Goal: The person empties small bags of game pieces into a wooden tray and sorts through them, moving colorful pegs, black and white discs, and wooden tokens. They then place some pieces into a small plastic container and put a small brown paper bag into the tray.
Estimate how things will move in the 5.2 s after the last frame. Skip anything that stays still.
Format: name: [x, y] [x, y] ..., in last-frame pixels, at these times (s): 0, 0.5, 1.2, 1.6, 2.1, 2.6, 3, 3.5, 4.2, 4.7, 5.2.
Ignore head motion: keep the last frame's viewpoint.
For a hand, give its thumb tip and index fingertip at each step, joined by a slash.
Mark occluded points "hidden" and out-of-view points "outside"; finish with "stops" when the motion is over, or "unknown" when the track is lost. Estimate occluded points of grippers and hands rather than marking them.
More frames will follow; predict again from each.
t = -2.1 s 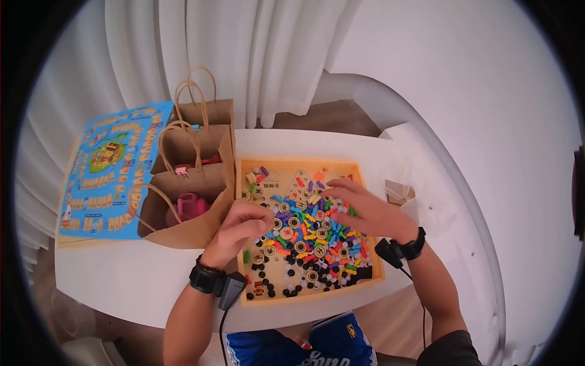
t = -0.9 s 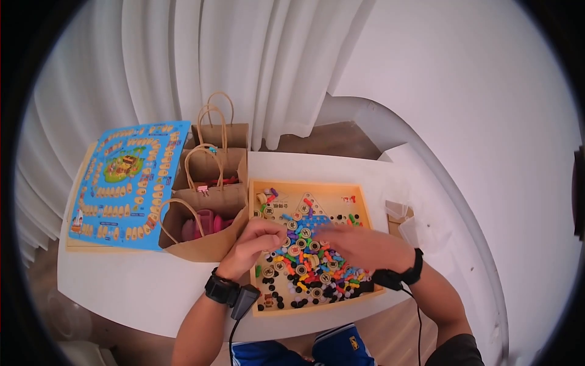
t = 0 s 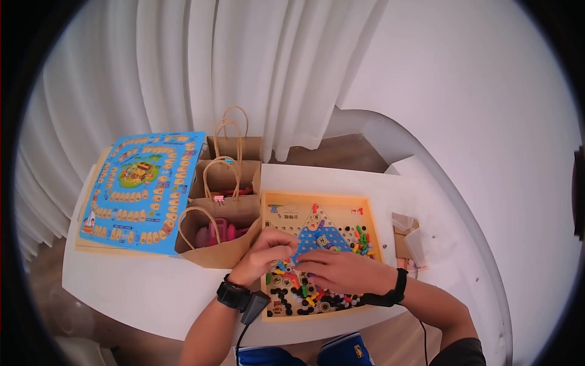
left hand: [289, 253]/[276, 255] [288, 252]/[284, 257] [290, 252]/[280, 256] [291, 254]/[280, 257] [290, 252]/[277, 256] [289, 253]/[279, 257] [284, 250]/[277, 255] [282, 239]/[269, 248] [434, 201]/[433, 198] [419, 213]/[416, 212] [428, 192]/[429, 194]
right hand: [312, 279]/[302, 265] [318, 260]/[311, 234] [353, 248]/[352, 240] [324, 228]/[314, 216] [298, 257]/[281, 242] [339, 246]/[329, 247] [390, 229]/[387, 229] [385, 231]/[384, 235] [388, 228]/[382, 232] [380, 228]/[377, 218] [376, 225]/[370, 223]

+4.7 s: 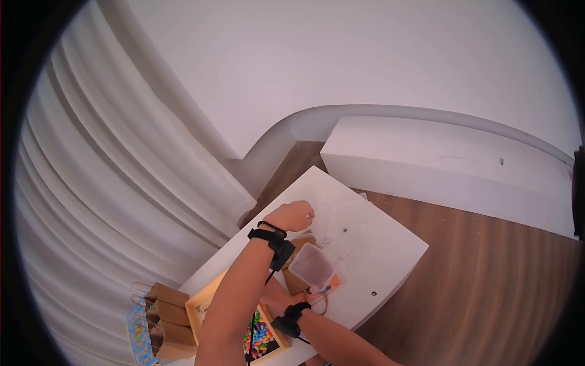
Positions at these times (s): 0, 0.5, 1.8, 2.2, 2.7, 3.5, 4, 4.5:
clear plastic box with hinged lid: [311, 216] [294, 211] [207, 302] [206, 301] [201, 303] stops
left hand: [305, 221]/[309, 218] [280, 206]/[289, 202] [200, 320]/[198, 312] [214, 331]/[204, 312] [206, 325]/[194, 310] [213, 325]/[200, 316] [216, 325]/[203, 315] [212, 321]/[199, 308]

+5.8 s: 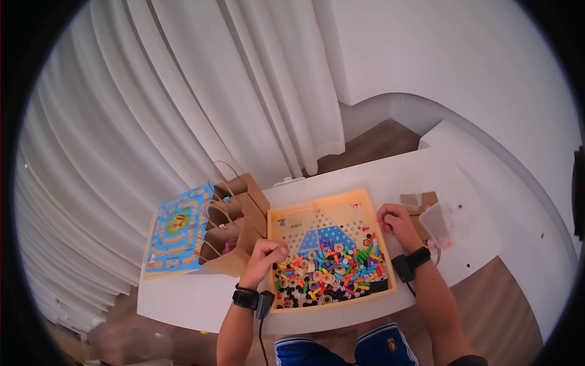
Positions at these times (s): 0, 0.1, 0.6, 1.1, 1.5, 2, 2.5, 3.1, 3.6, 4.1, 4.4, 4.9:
stack of round wooden chess tokens: hidden hidden hidden [287, 252] [289, 253] [278, 249] [280, 252] [298, 256] [301, 226] [291, 225] stops
left hand: [285, 248]/[276, 260] [281, 252]/[272, 263] [258, 262]/[258, 268] [240, 275]/[244, 282] [245, 279]/[246, 284] [244, 280]/[248, 284] [241, 276]/[256, 283] [262, 271]/[287, 260] [262, 272]/[285, 271] [260, 277]/[281, 275] stops
right hand: [384, 220]/[380, 222] [384, 219]/[380, 222] [374, 225]/[367, 225] [293, 259]/[288, 256] [293, 262]/[289, 258] [273, 252]/[274, 245] [275, 258]/[276, 248] [297, 264]/[290, 253] [300, 232]/[297, 224] [292, 227]/[287, 221] [293, 226]/[288, 218] [291, 225]/[293, 219]

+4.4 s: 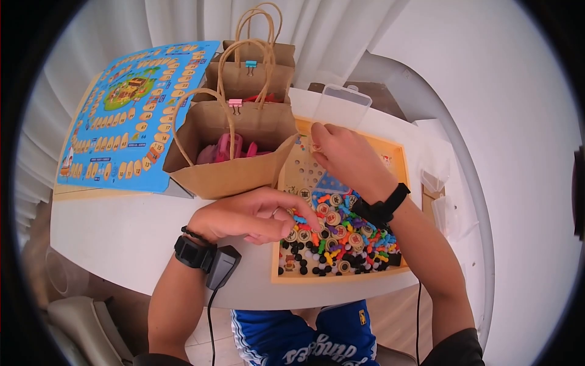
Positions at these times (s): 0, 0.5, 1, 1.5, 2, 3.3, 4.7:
left hand: [297, 236]/[314, 230] [296, 235]/[314, 230] [297, 234]/[313, 230] [340, 226]/[347, 213] [341, 223]/[346, 213] [339, 225]/[349, 212] [345, 230]/[352, 202]
right hand: [323, 152]/[322, 138] [318, 149]/[325, 142] [392, 149]/[400, 159] [437, 180]/[437, 189] [436, 182]/[436, 191] [365, 237]/[361, 228] [368, 229]/[362, 222]

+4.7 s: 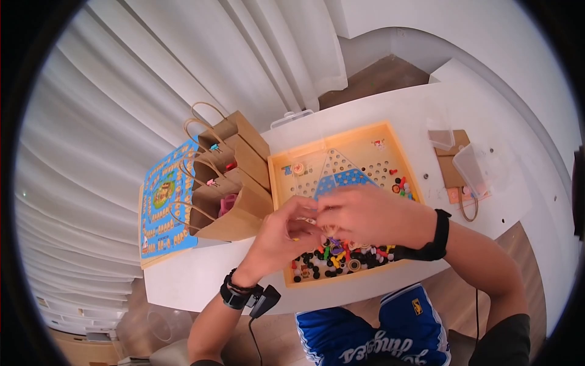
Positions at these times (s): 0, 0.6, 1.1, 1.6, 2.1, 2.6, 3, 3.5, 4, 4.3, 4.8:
stack of round wooden chess tokens: [322, 222] [306, 163] [307, 164] stops
stack of round wooden chess tokens: hidden hidden hidden [349, 200] [356, 197] [318, 235] [325, 236] [315, 192] [294, 177] [293, 178] [297, 181]
left hand: [319, 237]/[318, 211] [298, 231]/[302, 224] [294, 240]/[297, 234] [291, 236]/[294, 233] [288, 237]/[289, 236] [284, 239]/[287, 238] [282, 239]/[286, 239] [280, 239]/[284, 239] [273, 242]/[280, 240] [272, 241]/[280, 239] [277, 240]/[284, 239]
right hand: [336, 231]/[331, 226] [318, 167]/[308, 162] [310, 170]/[301, 162] [345, 177]/[341, 170] [360, 199]/[354, 190] [325, 242]/[315, 235] [330, 243]/[320, 238] [314, 200]/[303, 188] [300, 189]/[286, 181] [296, 187]/[284, 180] [346, 259]/[339, 244]

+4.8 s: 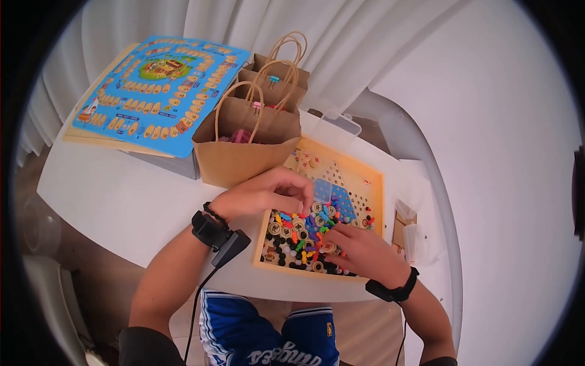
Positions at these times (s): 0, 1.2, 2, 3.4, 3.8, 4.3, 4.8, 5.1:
stack of round wooden chess tokens: [328, 246] [332, 234] [317, 177] [320, 174] [316, 177] [309, 176] hidden hidden
right hand: [328, 258]/[329, 242] [334, 239]/[339, 230] [318, 183]/[321, 174] [322, 177]/[323, 170] [318, 185]/[320, 178] [307, 182]/[311, 179] [318, 212]/[316, 206] [313, 217]/[308, 210]

